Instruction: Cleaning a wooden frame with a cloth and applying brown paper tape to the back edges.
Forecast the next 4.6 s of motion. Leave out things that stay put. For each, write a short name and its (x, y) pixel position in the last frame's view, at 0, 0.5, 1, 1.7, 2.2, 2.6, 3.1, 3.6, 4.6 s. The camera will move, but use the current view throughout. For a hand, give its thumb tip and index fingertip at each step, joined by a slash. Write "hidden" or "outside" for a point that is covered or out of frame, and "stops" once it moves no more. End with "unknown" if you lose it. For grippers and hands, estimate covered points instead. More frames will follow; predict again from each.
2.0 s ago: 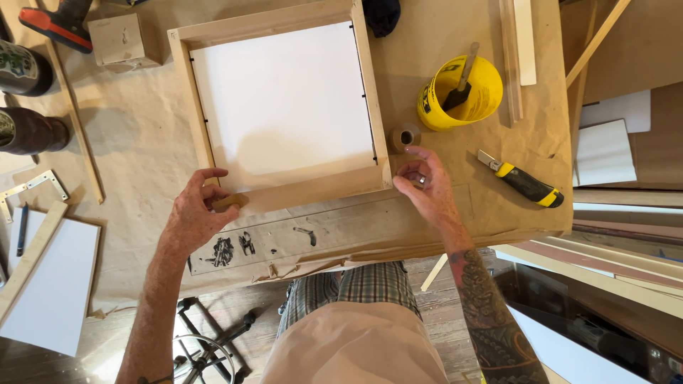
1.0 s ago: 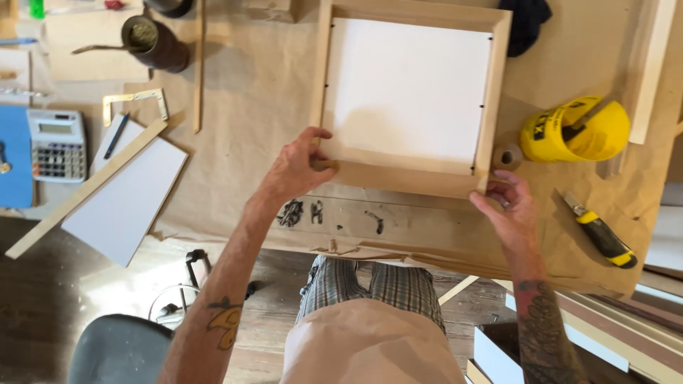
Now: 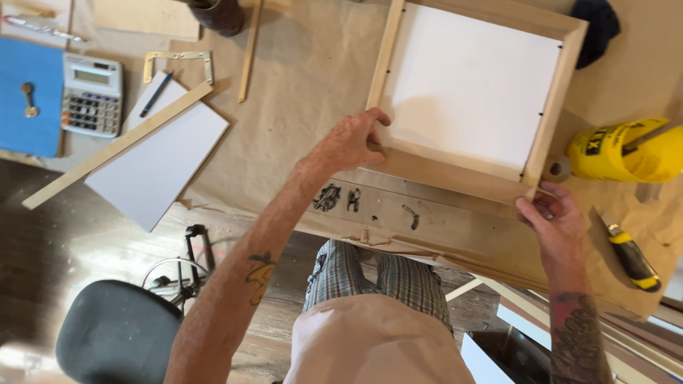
left hand: (381, 158)/(388, 128) (382, 164)/(385, 130) (380, 163)/(385, 127) (391, 209)/(395, 185) (389, 207)/(394, 172) (381, 202)/(387, 168) (377, 197)/(379, 166) (373, 193)/(378, 168) (381, 198)/(385, 167)
right hand: (520, 201)/(538, 186) (516, 201)/(541, 186) (514, 201)/(538, 186) (433, 221)/(436, 206) (403, 211)/(400, 190) (393, 212)/(393, 185) (394, 211)/(396, 185) (395, 209)/(398, 184) (392, 210)/(395, 176)

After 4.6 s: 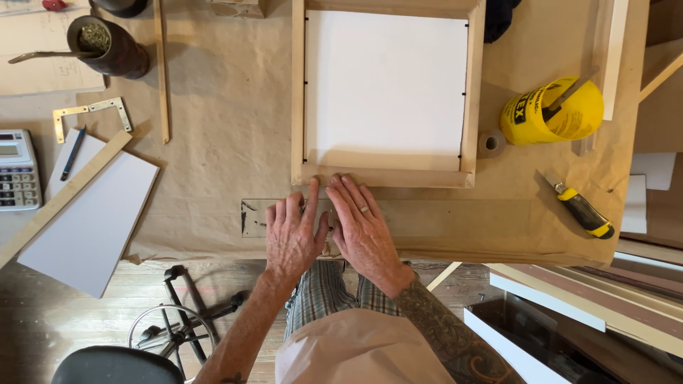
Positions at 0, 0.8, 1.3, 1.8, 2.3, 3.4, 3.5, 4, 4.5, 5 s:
brown paper tape strip: (384, 176) (383, 177) (385, 176) (385, 174) (371, 189) (371, 189) (371, 189) (371, 189) (375, 182) (366, 180)
left hand: (323, 211)/(317, 181) (341, 213)/(341, 185) (317, 207)/(313, 174) (335, 207)/(328, 176) (226, 282)/(261, 267) outside/(318, 337) (252, 357)/(290, 290) (281, 279)/(292, 213) (316, 213)/(304, 186) (308, 211)/(302, 186)
right hand: (336, 221)/(329, 188) (374, 219)/(374, 186) (433, 221)/(446, 179) (433, 219)/(447, 178) (403, 272)/(406, 242) (305, 335)/(301, 253) outside/(279, 303) (347, 254)/(345, 238) (323, 188)/(321, 185) (314, 180)/(312, 179)

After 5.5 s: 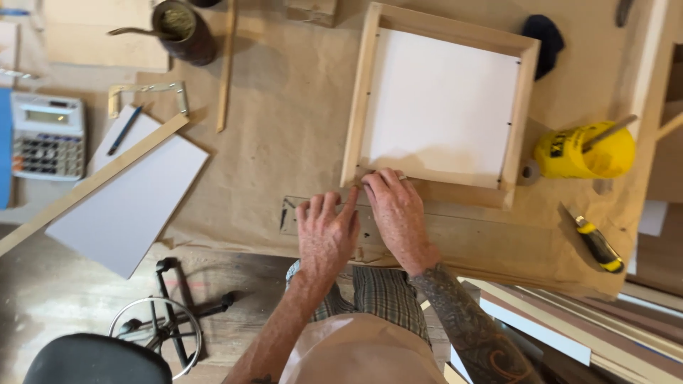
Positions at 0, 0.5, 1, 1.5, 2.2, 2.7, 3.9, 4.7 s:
left hand: (354, 215)/(356, 192) (359, 190)/(356, 192) (355, 196)/(362, 186) (358, 194)/(360, 187) (357, 191)/(358, 185) (356, 199)/(357, 187) (349, 201)/(348, 200) (342, 196)/(349, 196)
right hand: (368, 187)/(366, 185) (393, 193)/(394, 190) (460, 203)/(459, 200) (481, 206)/(480, 205) (391, 191)/(388, 190) (371, 188)/(365, 188) (465, 218)/(463, 204) (447, 216)/(444, 201)

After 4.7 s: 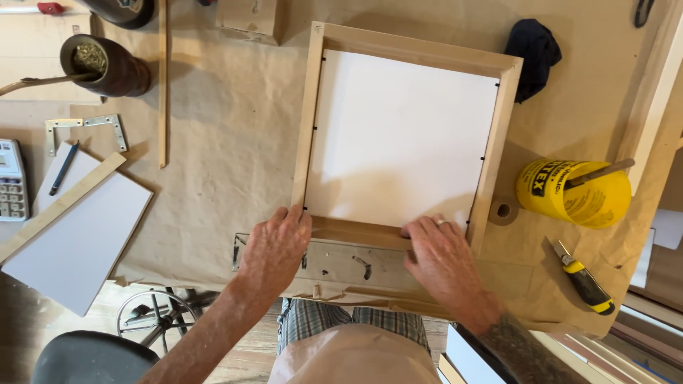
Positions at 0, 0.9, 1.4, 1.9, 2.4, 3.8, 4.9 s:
dark cloth: (534, 57) (534, 57) (530, 54) (395, 191) (380, 188) (330, 179) (334, 181)
left hand: (290, 235)/(298, 237) (294, 237)/(299, 236) (332, 263)/(335, 236) (364, 275)/(353, 242) (359, 271)/(355, 241) stops
right hand: (411, 254)/(407, 239) (423, 256)/(420, 238) (536, 49)/(539, 21) (408, 208)/(388, 211) (375, 231)/(357, 227) (322, 214)/(306, 216) (320, 216)/(304, 217)

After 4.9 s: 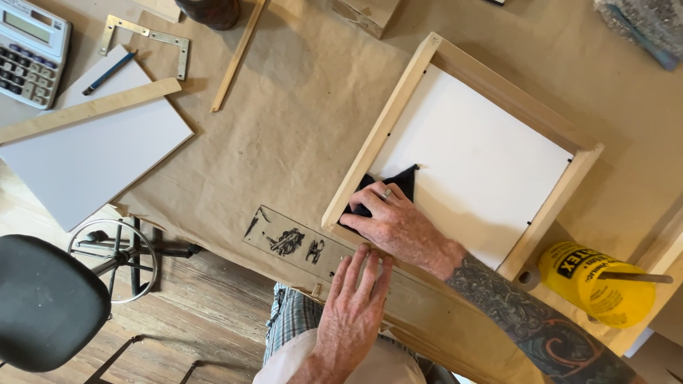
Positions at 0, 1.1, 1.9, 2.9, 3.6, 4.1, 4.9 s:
dark cloth: (387, 192) (485, 244) (487, 268) (475, 255) (489, 269) (473, 271) (417, 234)
left hand: (376, 289)/(387, 258) (384, 295)/(388, 258) (394, 295)/(394, 258) (392, 260)/(377, 238) (385, 261)/(397, 248) (338, 259)/(335, 235) (332, 271)/(328, 238)
right hand: (364, 223)/(348, 218) (484, 278)/(461, 279) (460, 276)/(458, 260) (415, 262)/(408, 250) (435, 297)/(455, 275) (434, 286)/(427, 268) (381, 254)/(366, 247)

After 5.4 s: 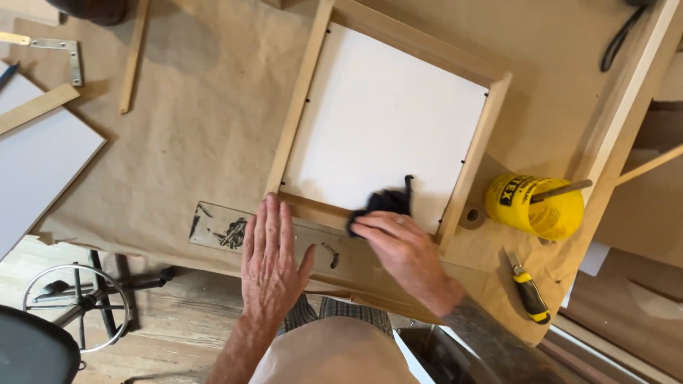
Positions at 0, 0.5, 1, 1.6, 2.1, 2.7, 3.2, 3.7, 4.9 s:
dark cloth: (384, 208) (439, 226) (422, 225) (320, 184) (374, 175) (440, 194) (434, 242) (435, 264) (434, 280)
left hand: (318, 246)/(283, 205) (317, 243)/(283, 206) (313, 245)/(281, 207) (318, 250)/(291, 218) (318, 251)/(288, 216) (312, 245)/(285, 217) (351, 259)/(342, 224) (340, 260)/(339, 223) (298, 263)/(291, 218)
right hand: (367, 242)/(356, 227) (435, 230)/(420, 224) (425, 240)/(413, 236) (303, 203)/(301, 200) (346, 215)/(346, 218) (430, 232)/(427, 243) (427, 257)/(421, 242) (432, 266)/(430, 253) (441, 275)/(449, 262)

